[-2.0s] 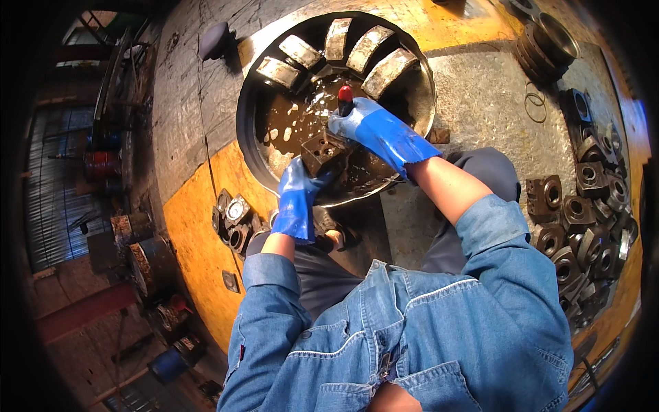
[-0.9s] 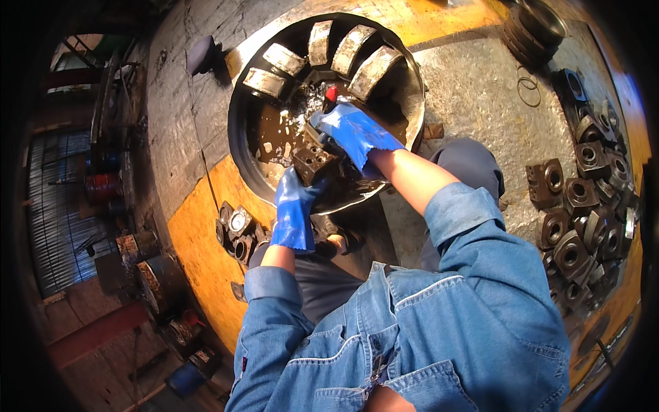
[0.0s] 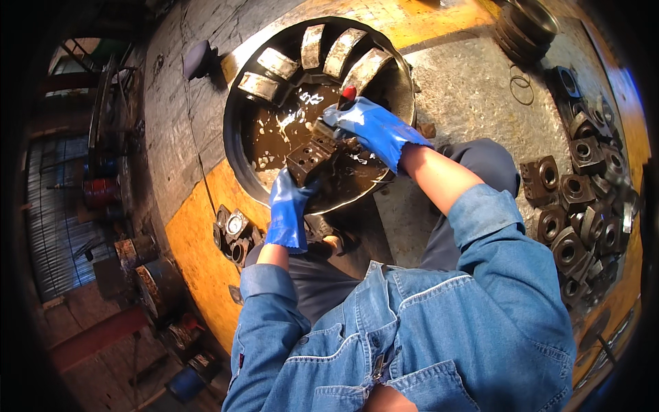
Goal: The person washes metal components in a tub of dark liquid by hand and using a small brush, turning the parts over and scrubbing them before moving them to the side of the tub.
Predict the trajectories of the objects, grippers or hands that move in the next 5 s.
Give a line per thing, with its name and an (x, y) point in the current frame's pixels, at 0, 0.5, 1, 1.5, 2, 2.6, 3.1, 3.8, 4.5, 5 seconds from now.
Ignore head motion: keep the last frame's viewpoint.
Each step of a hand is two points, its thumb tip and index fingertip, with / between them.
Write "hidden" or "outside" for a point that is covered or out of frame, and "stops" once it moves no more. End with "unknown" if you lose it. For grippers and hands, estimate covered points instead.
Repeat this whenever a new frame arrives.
dark metal block with holes: (311, 163) (314, 159) (317, 150) (326, 158) (321, 150) (329, 168) (330, 168) (342, 179) (350, 166) (341, 176)
left hand: (320, 186)/(298, 170) (323, 178)/(302, 163) (322, 159)/(311, 160) (313, 153)/(318, 161) (319, 147)/(329, 152) (313, 153)/(305, 134) (315, 155)/(303, 131) (318, 158)/(314, 132) (331, 122)/(338, 107) (300, 135)/(314, 124)
right hand: (331, 117)/(338, 127) (337, 117)/(338, 118) (331, 90)/(339, 82) (334, 172)/(341, 163) (348, 164)/(320, 160) (315, 150)/(319, 157) (309, 162)/(321, 162) (317, 176)/(328, 171) (293, 182)/(324, 183) (306, 169)/(329, 170)

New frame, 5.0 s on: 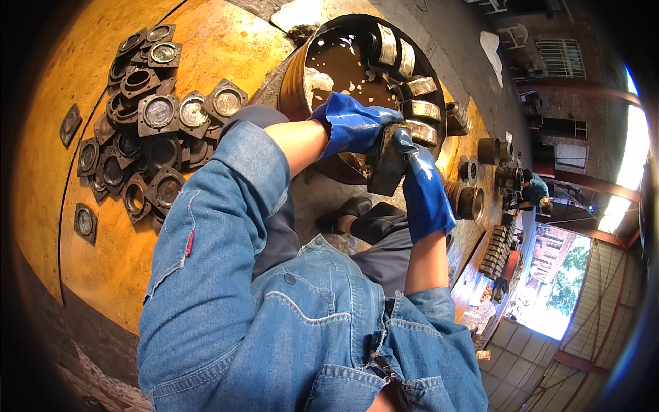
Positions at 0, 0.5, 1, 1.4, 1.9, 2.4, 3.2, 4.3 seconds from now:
left hand: (397, 113)/(406, 122) (394, 121)/(401, 127) (389, 122)/(401, 126) (393, 119)/(398, 128) (397, 121)/(403, 131) (396, 122)/(401, 130) (392, 126)/(397, 133) (389, 126)/(393, 131)

